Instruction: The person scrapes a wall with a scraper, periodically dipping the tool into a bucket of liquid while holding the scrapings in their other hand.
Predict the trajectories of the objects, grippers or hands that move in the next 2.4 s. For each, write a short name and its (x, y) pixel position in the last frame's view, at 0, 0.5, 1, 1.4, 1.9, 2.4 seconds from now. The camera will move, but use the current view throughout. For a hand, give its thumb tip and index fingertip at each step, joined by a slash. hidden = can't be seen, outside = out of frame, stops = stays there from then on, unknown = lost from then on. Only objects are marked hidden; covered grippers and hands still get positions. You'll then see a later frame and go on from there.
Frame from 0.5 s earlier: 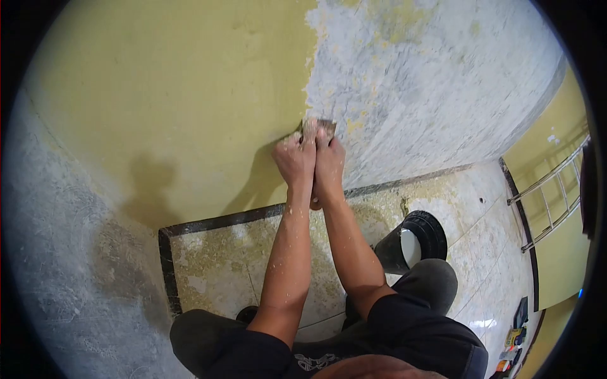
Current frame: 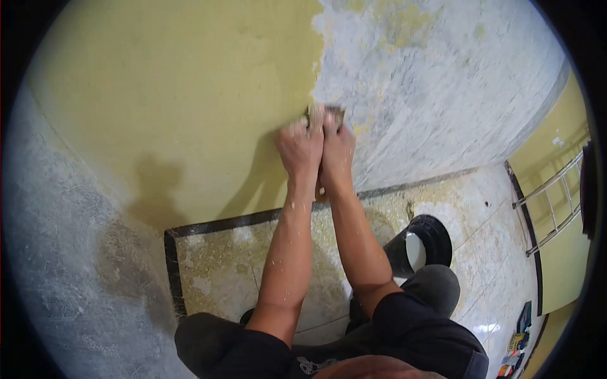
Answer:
metal scraper with wooden handle: (326, 116) (330, 92) (317, 171) (322, 184) (315, 192) (315, 201)
left hand: (320, 109)/(310, 131) (323, 89)/(310, 114) (308, 168)/(308, 178) (312, 183)/(317, 190) (305, 192)/(315, 198) (308, 204)/(317, 202)
right hand: (329, 118)/(320, 131) (332, 98)/(319, 111) (316, 174)/(310, 173) (321, 186)/(318, 186) (314, 190)/(311, 191) (314, 201)/(317, 204)

